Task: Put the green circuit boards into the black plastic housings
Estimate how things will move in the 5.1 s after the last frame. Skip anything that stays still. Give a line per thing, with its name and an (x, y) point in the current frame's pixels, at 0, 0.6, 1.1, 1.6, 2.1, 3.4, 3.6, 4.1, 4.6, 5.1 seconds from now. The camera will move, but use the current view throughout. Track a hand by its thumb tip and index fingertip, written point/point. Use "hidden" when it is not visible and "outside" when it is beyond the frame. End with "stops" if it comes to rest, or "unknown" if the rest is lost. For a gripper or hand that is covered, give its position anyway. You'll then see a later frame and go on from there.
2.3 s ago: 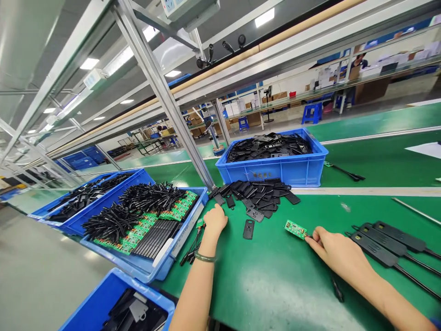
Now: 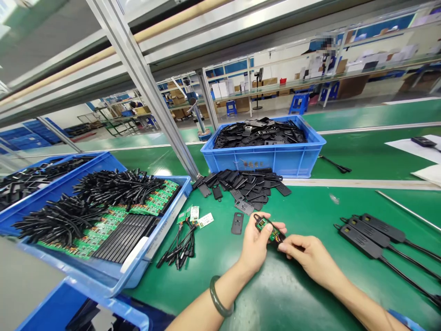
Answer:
green circuit board with cables: (269, 229) (268, 228) (275, 238) (278, 239) (270, 227) (276, 232) hidden hidden hidden hidden
black plastic housing: (269, 229) (269, 228) (275, 239) (277, 240) (270, 230) (278, 236) (283, 237) (284, 239) (321, 233) (352, 240)
black plastic housing cover: hidden hidden hidden hidden hidden (287, 235) (283, 236) (284, 239) (321, 233) (352, 240)
left hand: (273, 223)/(268, 218) (274, 224)/(268, 219) (287, 242)/(287, 244) (284, 247)/(289, 246) (283, 233)/(277, 226) (296, 263)/(291, 237) (300, 265)/(291, 235) (299, 253)/(293, 236) (257, 241)/(261, 229) (182, 220)/(182, 214)
right hand: (278, 245)/(287, 260) (274, 244)/(290, 259) (288, 238)/(280, 236) (285, 235)/(283, 239) (335, 197)/(333, 203) (293, 226)/(291, 222) (289, 229)/(290, 225) (287, 225)/(283, 231) (327, 235)/(318, 228) (293, 246)/(285, 240)

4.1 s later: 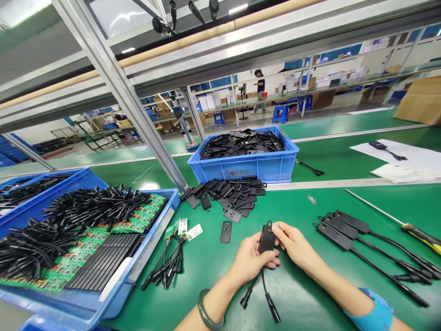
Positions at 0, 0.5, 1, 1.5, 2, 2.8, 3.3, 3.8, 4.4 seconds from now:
green circuit board with cables: hidden hidden hidden (280, 226) (266, 225) (258, 233) (255, 238) stops
black plastic housing: (267, 242) (302, 234) (327, 236) stops
black plastic housing cover: (267, 242) (302, 234) (327, 236) stops
black plastic housing: hidden hidden hidden hidden (249, 226) (257, 235) stops
left hand: (282, 254)/(277, 239) (245, 248)/(248, 235) (168, 235)/(169, 229) (217, 211)/(210, 206) (254, 235)/(250, 219) (260, 235)/(257, 218) (257, 230)/(253, 226) (254, 230)/(250, 225) (256, 233)/(253, 229)
right hand: (270, 228)/(268, 235) (308, 234)/(301, 229) (278, 249)/(271, 244) (273, 229)/(260, 228) (277, 237)/(273, 226) (274, 244)/(262, 240) (268, 247)/(271, 251) (266, 244)/(269, 256) (265, 241)/(278, 256)

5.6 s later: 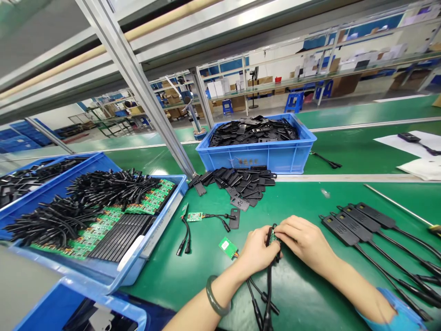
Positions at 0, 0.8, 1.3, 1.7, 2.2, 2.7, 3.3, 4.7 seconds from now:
green circuit board with cables: (271, 236) (269, 230) (271, 229) (267, 224) (270, 225) hidden hidden hidden
green circuit board with cables: (228, 247) (228, 247) (228, 247) (228, 247) (228, 247) (228, 247) (228, 247) (271, 212)
black plastic housing: (270, 237) (269, 233) (270, 231) (265, 225) (271, 228) (276, 231) (276, 223) (316, 222)
black plastic housing cover: hidden hidden hidden (272, 199) (280, 228) (277, 230) (276, 223) (316, 222)
left hand: (275, 245)/(281, 241) (285, 235)/(276, 230) (286, 244)/(281, 229) (281, 233)/(276, 224) (293, 256)/(287, 229) (293, 253)/(286, 231) (294, 249)/(285, 220) (226, 194)/(217, 184)
right hand: (278, 233)/(275, 234) (325, 190)/(326, 196) (256, 199)/(258, 192) (282, 193)/(280, 191) (284, 215)/(282, 213) (282, 217)/(283, 219) (273, 226)/(273, 209) (284, 227)/(277, 221)

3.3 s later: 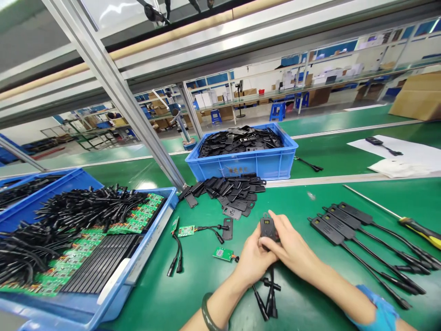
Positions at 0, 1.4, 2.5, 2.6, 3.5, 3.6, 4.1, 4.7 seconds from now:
green circuit board with cables: (223, 254) (262, 218) (258, 227) (258, 227) (254, 233) (255, 233) (262, 237) (266, 243)
black plastic housing: (269, 230) (307, 226) stops
black plastic housing cover: (269, 230) (307, 226) stops
black plastic housing: hidden (211, 200) (257, 229) (256, 229) (254, 232) (254, 232) (261, 238) (264, 244)
left hand: (288, 254)/(278, 225) (218, 204)/(209, 194) (263, 231)/(256, 214) (262, 229)/(258, 217) (254, 226)/(251, 222) (254, 226)/(251, 223) (269, 236)/(269, 236) (272, 246)/(274, 249)
right hand: (266, 233)/(265, 216) (276, 233)/(270, 227) (279, 236)/(265, 231) (278, 237)/(265, 232) (267, 241)/(274, 254) (267, 241)/(276, 254) (272, 238)/(271, 240) (274, 240)/(269, 241)

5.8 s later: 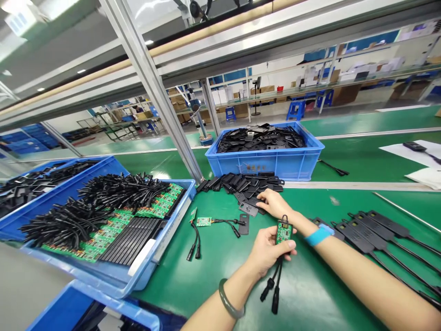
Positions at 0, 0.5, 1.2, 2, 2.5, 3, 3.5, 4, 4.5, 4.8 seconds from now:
green circuit board with cables: (204, 222) (204, 222) (204, 222) (204, 222) (232, 214) (280, 223) (281, 224) (281, 228) (278, 230) (275, 231)
black plastic housing: (284, 235) (281, 231) (292, 237) (304, 228) (321, 231) stops
black plastic housing cover: (262, 208) (297, 203) (292, 236) (304, 228) (321, 231) stops
black plastic housing: hidden hidden hidden hidden hidden hidden (268, 228) (275, 233) stops
left hand: (300, 243)/(296, 232) (300, 241)/(290, 228) (310, 255)/(301, 240) (254, 235)/(267, 223) (247, 227)/(254, 225) (227, 187)/(231, 186) (271, 226)/(271, 214) (282, 233)/(275, 220) (284, 230)/(276, 219) (278, 224)/(275, 222)
right hand: (258, 204)/(257, 200) (293, 202)/(292, 189) (295, 225)/(298, 227) (311, 231)/(305, 218) (289, 229)/(277, 229) (294, 233)/(286, 230) (291, 234)/(292, 241) (291, 234)/(294, 243) (288, 236)/(293, 240) (284, 238)/(290, 242)

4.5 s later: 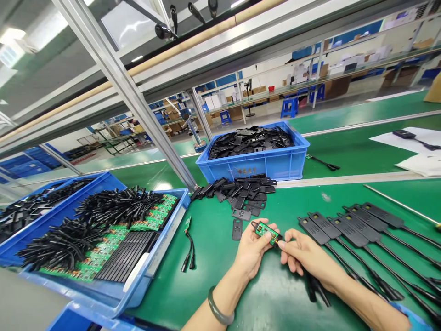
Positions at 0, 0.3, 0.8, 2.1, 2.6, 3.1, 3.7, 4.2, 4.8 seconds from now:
green circuit board with cables: (267, 234) (265, 235) (263, 234) (272, 245) (275, 247) (271, 241) (281, 259) (272, 238) (269, 234)
black plastic housing: (267, 235) (265, 235) (264, 234) (271, 246) (273, 247) (271, 242) (283, 258) (273, 237) (271, 235)
black plastic housing cover: hidden hidden (240, 215) (240, 215) (240, 215) (240, 215) (236, 216) (284, 208) (278, 237)
left hand: (272, 233)/(266, 222) (268, 228)/(266, 225) (265, 227)/(260, 222) (280, 249)/(284, 243) (278, 253)/(287, 248) (281, 237)/(278, 235) (290, 280)/(302, 261) (289, 253)/(283, 236) (292, 261)/(283, 233)
right hand: (277, 239)/(285, 242) (274, 242)/(282, 245) (272, 247)/(281, 260) (283, 243)/(277, 242) (280, 242)/(278, 246) (323, 195)/(322, 201) (245, 219)/(238, 214) (290, 213)/(287, 197) (284, 232)/(278, 219)

